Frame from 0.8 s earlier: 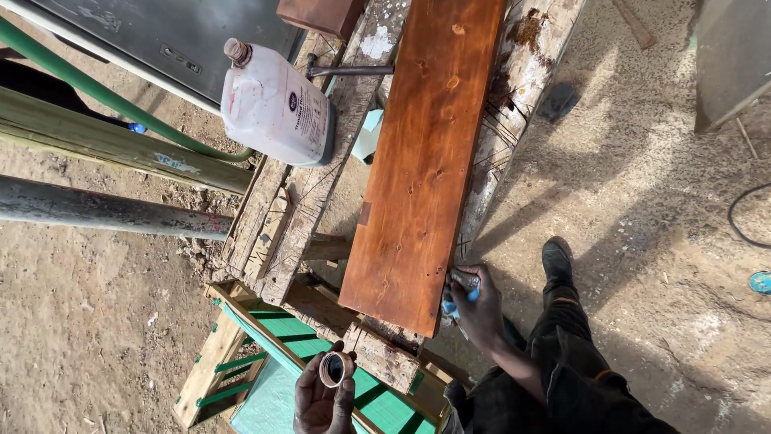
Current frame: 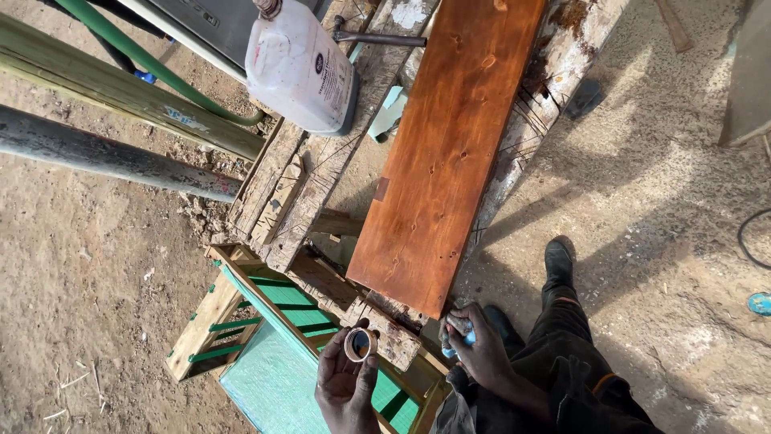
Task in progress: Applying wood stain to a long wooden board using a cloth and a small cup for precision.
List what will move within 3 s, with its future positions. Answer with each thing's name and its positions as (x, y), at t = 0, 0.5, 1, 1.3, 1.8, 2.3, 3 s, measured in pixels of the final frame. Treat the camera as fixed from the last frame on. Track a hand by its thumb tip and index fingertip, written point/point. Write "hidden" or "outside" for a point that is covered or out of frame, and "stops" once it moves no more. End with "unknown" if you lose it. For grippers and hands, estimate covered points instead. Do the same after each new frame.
small round stain cup: (359, 345) (362, 338) (362, 317) (388, 251) (460, 119) (415, 81) (435, 77)
stained blue cloth: (455, 335) (484, 297) (492, 248) (548, 194) (668, 81) outside outside
left hand: (373, 357)/(346, 331) (376, 348)/(354, 328) (374, 317)/(354, 311) (405, 255)/(381, 236) (483, 118)/(453, 109) (433, 76)/(406, 76) (453, 66)/(418, 76)
right hand: (448, 329)/(454, 321) (471, 287)/(482, 264) (471, 242)/(492, 212) (532, 181)/(537, 181) (669, 69)/(665, 74) outside outside

